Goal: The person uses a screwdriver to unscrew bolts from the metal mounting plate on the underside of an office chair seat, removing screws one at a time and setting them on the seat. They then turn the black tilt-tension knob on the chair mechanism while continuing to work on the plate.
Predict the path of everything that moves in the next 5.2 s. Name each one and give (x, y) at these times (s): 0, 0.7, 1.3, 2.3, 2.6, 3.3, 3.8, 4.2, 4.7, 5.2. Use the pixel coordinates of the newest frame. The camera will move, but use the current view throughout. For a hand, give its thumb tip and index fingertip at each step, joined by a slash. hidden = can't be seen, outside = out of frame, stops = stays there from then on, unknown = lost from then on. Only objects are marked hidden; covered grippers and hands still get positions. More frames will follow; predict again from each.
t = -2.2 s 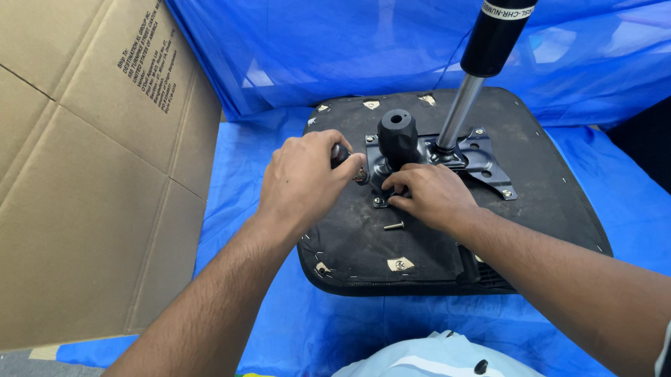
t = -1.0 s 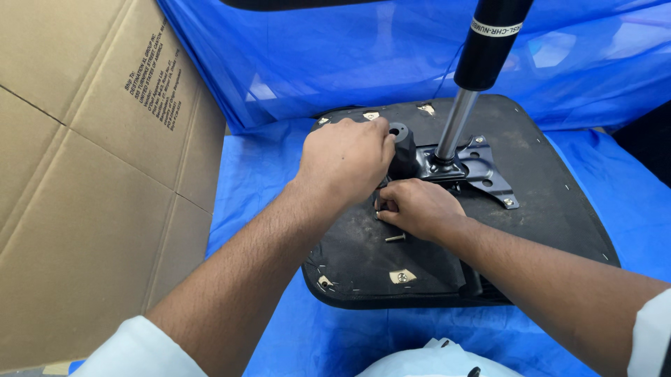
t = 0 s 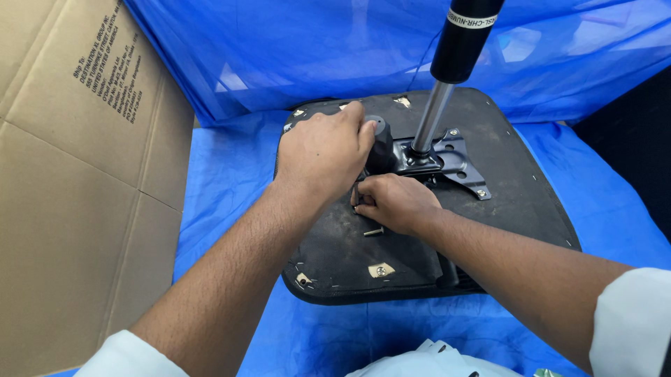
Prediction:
screwdriver with dark handle and silver cap: (356, 188) (362, 143) (356, 135) (363, 131) (362, 137) (368, 133) (356, 131) (358, 136) (374, 139) (363, 139)
left hand: (368, 127)/(352, 133) (374, 141)/(375, 126) (381, 137)/(367, 128) (369, 136)/(372, 131) (377, 137)/(362, 134) (378, 137)/(376, 129) (363, 131)/(370, 116) (376, 137)/(366, 130) (390, 143)/(373, 134) (375, 146)/(370, 129)

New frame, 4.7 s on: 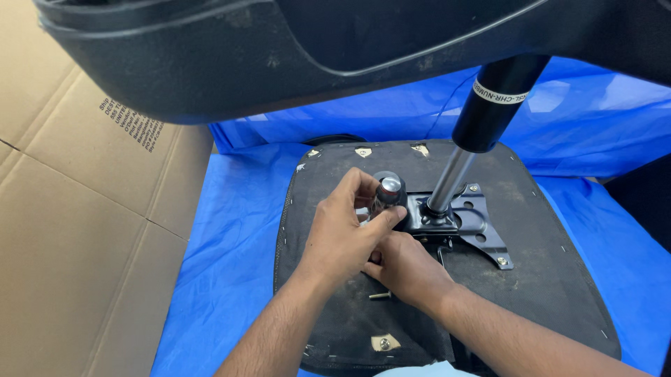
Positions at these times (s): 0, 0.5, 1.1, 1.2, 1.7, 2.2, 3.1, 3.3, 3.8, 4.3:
screwdriver with dark handle and silver cap: (384, 203) (372, 203) (362, 188) (367, 188) (370, 189) (368, 190) (360, 187) (363, 185) (366, 191) (378, 197)
left hand: (401, 210)/(383, 197) (384, 212)/(380, 192) (382, 186)/(371, 185) (374, 183)/(381, 185) (389, 187)/(374, 182) (386, 188)/(371, 177) (374, 190)/(371, 172) (373, 188)/(373, 172) (385, 197)/(378, 176) (395, 202)/(381, 191)

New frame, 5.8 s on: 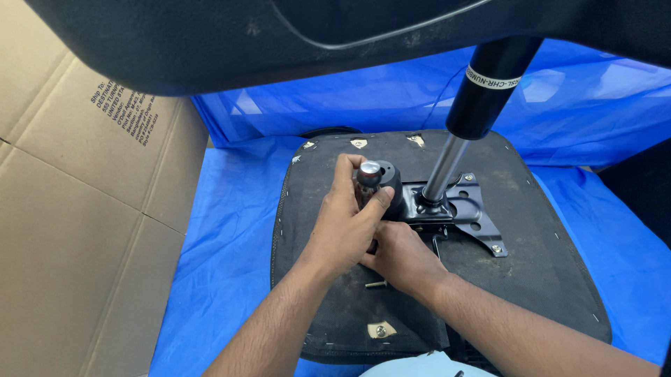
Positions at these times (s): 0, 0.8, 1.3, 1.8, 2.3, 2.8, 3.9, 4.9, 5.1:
screwdriver with dark handle and silver cap: (367, 184) (371, 180) (374, 182) (377, 184) (374, 170) (374, 171) (374, 178) (362, 183) (359, 186)
left hand: (386, 189)/(371, 172) (376, 191)/(387, 174) (398, 185)/(385, 181) (396, 189)/(378, 181) (381, 173)/(388, 168) (380, 181)/(390, 174) (389, 180)/(381, 168) (383, 187)/(372, 171) (385, 185)/(376, 188)
right hand: (354, 255)/(360, 245) (358, 256)/(372, 260) (356, 254)/(367, 248) (356, 253)/(364, 249) (357, 251)/(364, 249) (358, 253)/(369, 258) stops

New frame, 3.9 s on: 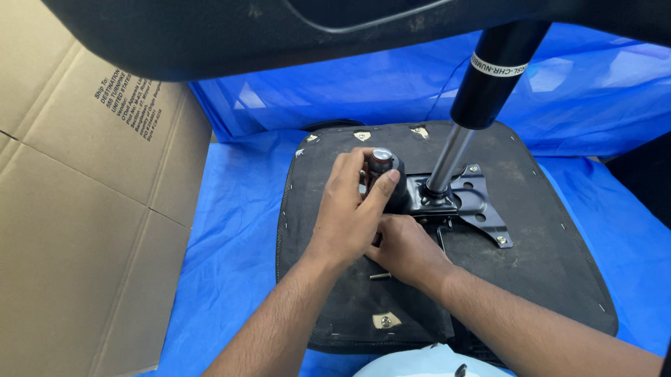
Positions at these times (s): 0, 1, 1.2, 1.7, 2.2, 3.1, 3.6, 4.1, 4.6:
screwdriver with dark handle and silver cap: (377, 172) (365, 176) (362, 180) (373, 174) (328, 164) (315, 246) stops
left hand: (392, 174)/(384, 162) (386, 180)/(375, 164) (388, 179)/(379, 181) (392, 176)/(389, 174) (364, 150)/(351, 173) (350, 266)/(337, 260) stops
right hand: (361, 246)/(371, 248) (361, 251)/(368, 250) (362, 251)/(370, 251) (355, 251)/(367, 250) (365, 250)/(367, 245) (363, 248)/(361, 245) (364, 251)/(355, 245) (361, 251)/(357, 243) (362, 252)/(352, 240)

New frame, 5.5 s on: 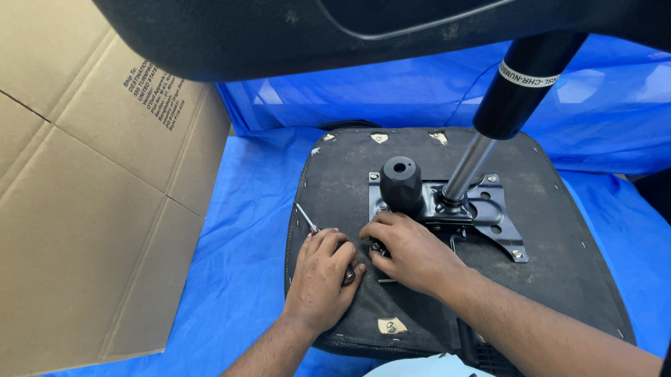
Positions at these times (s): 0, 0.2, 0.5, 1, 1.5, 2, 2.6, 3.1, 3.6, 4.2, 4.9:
right hand: (373, 252)/(364, 237) (373, 257)/(364, 255) (371, 254)/(367, 241) (371, 252)/(371, 246) (371, 249)/(369, 242) (370, 249)/(367, 236) (373, 252)/(373, 231) (375, 253)/(373, 241) (375, 252)/(372, 239) (372, 249)/(377, 246) (378, 249)/(370, 239)

